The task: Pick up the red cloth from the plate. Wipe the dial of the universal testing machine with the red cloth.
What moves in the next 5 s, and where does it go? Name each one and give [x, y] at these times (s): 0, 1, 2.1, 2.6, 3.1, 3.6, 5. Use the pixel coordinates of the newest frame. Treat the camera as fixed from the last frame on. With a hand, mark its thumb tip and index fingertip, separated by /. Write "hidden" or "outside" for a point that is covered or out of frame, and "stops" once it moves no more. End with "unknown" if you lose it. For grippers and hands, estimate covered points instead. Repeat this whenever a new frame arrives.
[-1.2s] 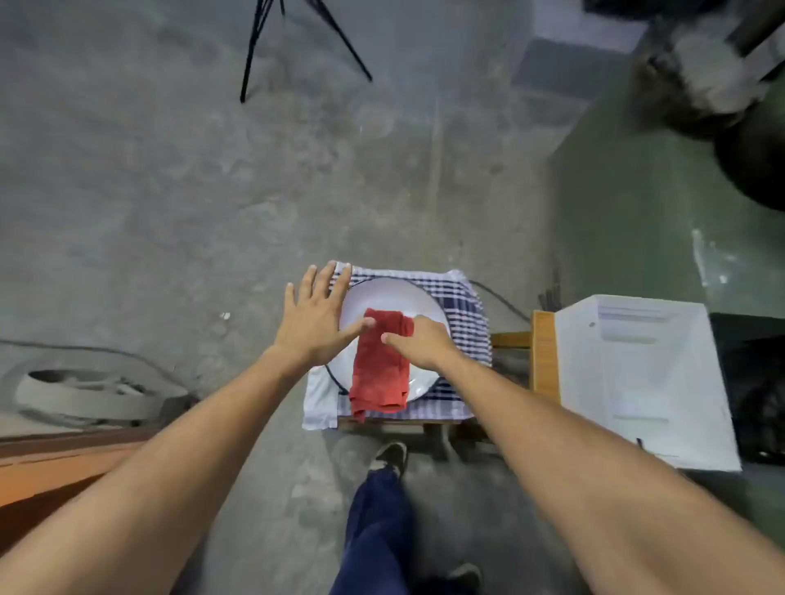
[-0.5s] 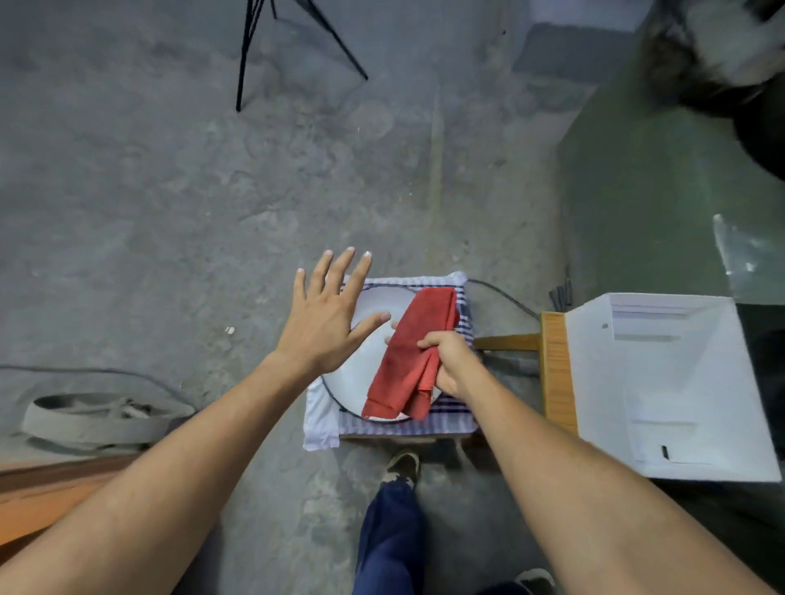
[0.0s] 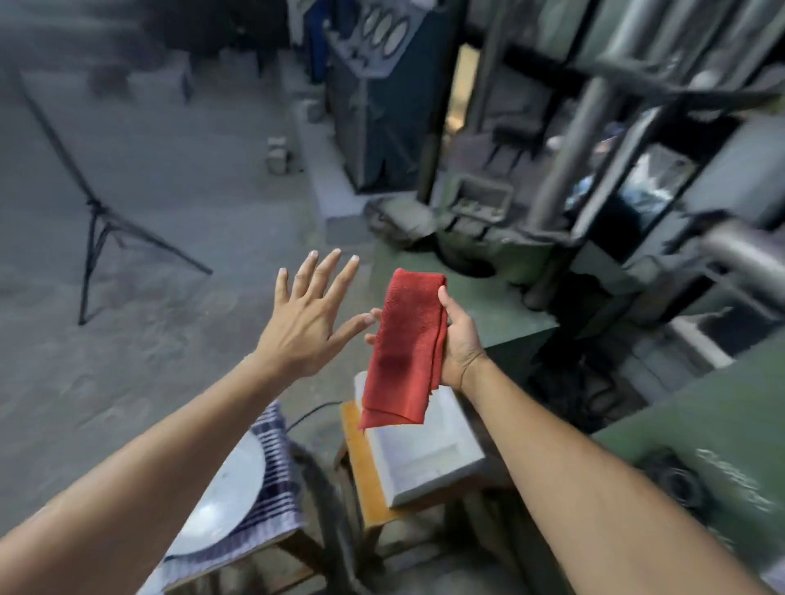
left hand: [371, 313]/[353, 258] outside outside outside outside outside outside

